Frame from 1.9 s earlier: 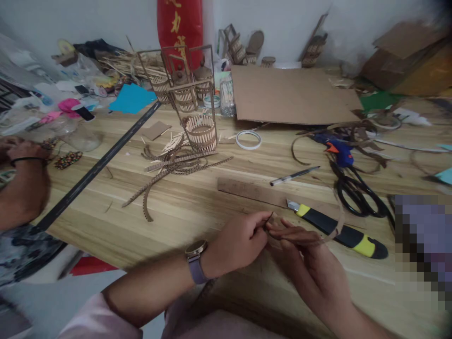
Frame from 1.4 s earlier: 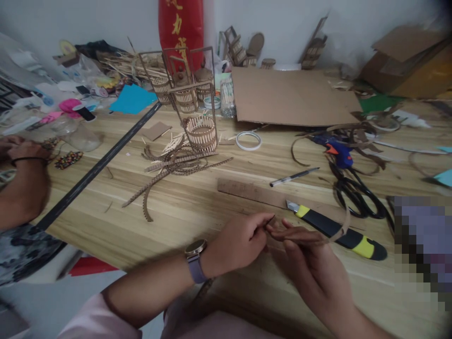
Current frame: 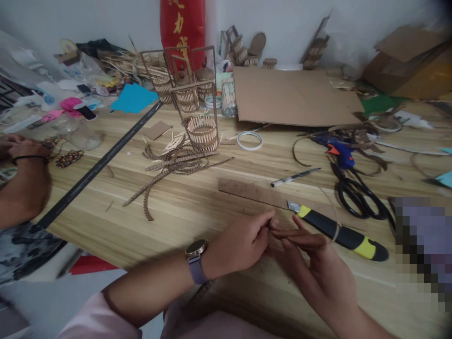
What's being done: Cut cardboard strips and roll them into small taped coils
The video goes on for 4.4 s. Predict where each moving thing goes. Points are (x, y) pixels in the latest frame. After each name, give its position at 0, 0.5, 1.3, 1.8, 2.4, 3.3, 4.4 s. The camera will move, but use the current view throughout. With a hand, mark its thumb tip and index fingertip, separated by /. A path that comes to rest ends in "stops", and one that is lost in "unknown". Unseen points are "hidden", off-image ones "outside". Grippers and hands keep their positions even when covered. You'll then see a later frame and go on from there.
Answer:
corrugated cardboard strip: (208, 285) (208, 288) (236, 265) (236, 264) (221, 269) (217, 272) (217, 278)
thin brown paper liner strip: (336, 232) (334, 231) (344, 230) (341, 234) (348, 242) (347, 239) (346, 278)
left hand: (267, 229)/(281, 219) (267, 229)/(280, 216) (278, 228)/(283, 224) (273, 236)/(283, 230) (279, 237)/(296, 231) (277, 236)/(296, 231) (281, 233)/(296, 230)
right hand: (285, 241)/(284, 239) (286, 242)/(285, 241) (290, 239)/(294, 244) (293, 237)/(296, 242) (299, 236)/(299, 244) (309, 232)/(312, 242) (288, 246)/(293, 252)

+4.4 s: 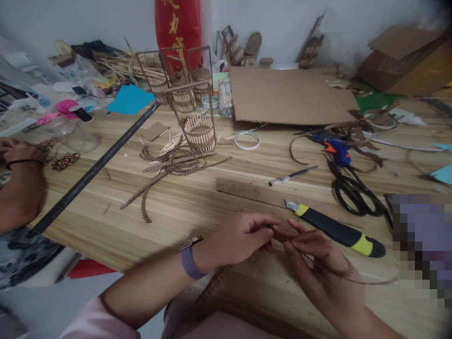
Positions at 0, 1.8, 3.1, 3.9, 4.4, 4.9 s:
corrugated cardboard strip: (216, 279) (218, 272) hidden hidden (233, 268) (221, 269)
thin brown paper liner strip: (343, 276) (342, 230) (447, 131) (418, 158) stops
left hand: (279, 232)/(294, 228) (267, 229)/(280, 228) (283, 238)/(280, 243) (280, 222)/(284, 229) (286, 233)/(274, 243) (286, 242)/(272, 256)
right hand: (285, 245)/(291, 251) (306, 221)/(311, 233) (445, 160)/(446, 164) (274, 227)/(266, 230) (276, 231)/(267, 233) (282, 244)/(270, 246)

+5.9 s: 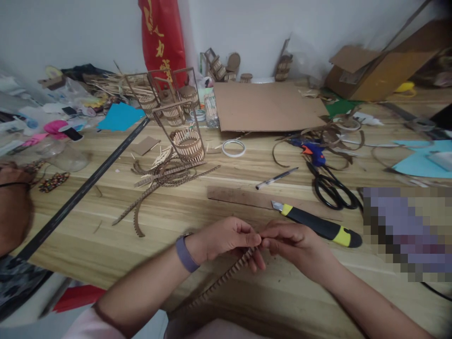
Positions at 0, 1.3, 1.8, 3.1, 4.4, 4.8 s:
corrugated cardboard strip: (227, 274) (218, 271) (215, 274) (230, 277) (245, 196) (219, 279)
left hand: (268, 238)/(261, 252) (268, 235)/(260, 246) (268, 237)/(261, 249) (268, 233)/(260, 245) (229, 190)/(226, 184) (266, 228)/(274, 226)
right hand: (261, 242)/(254, 246) (262, 234)/(259, 244) (264, 241)/(258, 241) (264, 233)/(264, 242) (289, 209)/(286, 207) (271, 248)/(271, 250)

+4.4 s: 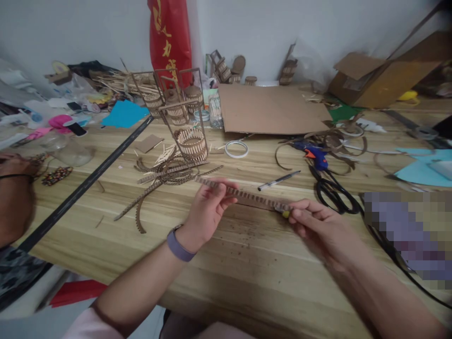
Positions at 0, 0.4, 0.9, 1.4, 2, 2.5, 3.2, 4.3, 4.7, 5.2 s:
corrugated cardboard strip: (249, 197) (221, 278) (234, 276) (220, 269) (219, 275) (223, 275) (221, 272) stops
left hand: (233, 190)/(230, 184) (269, 229)/(276, 228) (272, 229)/(268, 241) (269, 234)/(267, 247) (271, 240)/(267, 252) (272, 239)/(266, 251) (272, 236)/(267, 248) (274, 242)/(264, 252) (271, 233)/(266, 245) (273, 235)/(267, 247)
right hand: (292, 211)/(289, 210) (273, 249)/(273, 252) (270, 223)/(270, 218) (273, 230)/(267, 229) (270, 242)/(260, 242) (266, 238)/(257, 241) (267, 235)/(264, 245) (265, 241)/(269, 250) (268, 234)/(258, 236) (272, 234)/(258, 237)

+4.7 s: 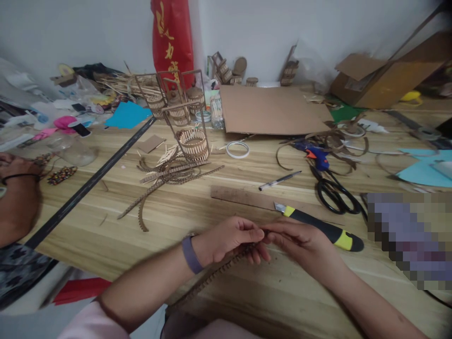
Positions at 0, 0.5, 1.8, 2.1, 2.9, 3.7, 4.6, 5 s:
corrugated cardboard strip: (220, 269) (221, 269) (222, 269) (223, 272) (226, 270) (221, 280) (212, 281) (232, 280)
right hand: (269, 233)/(259, 234) (272, 233)/(259, 236) (268, 231)/(262, 233) (269, 233)/(260, 236) (273, 233)/(265, 236) (269, 232)/(268, 241) (267, 235)/(265, 242) (271, 239)/(267, 246)

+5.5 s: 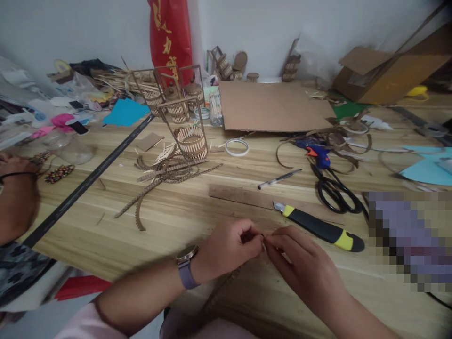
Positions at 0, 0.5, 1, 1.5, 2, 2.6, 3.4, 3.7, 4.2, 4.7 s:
corrugated cardboard strip: (230, 278) (200, 297) (220, 286) (219, 285) (212, 290) (217, 289) (228, 272) (227, 273) (218, 267) (226, 272)
left hand: (262, 240)/(259, 247) (259, 239)/(259, 245) (263, 237)/(261, 251) (261, 243)/(257, 253) (259, 241)/(250, 252) (259, 239)/(260, 249) (272, 235)/(262, 244) (273, 239)/(264, 245) (266, 236)/(258, 239) (272, 236)/(264, 244)
right hand: (270, 242)/(263, 248) (266, 237)/(262, 240) (271, 237)/(271, 246) (269, 240)/(273, 254) (266, 239)/(257, 239) (270, 236)/(255, 232) (265, 237)/(262, 245) (265, 238)/(263, 248) (266, 235)/(260, 237) (271, 235)/(269, 243)

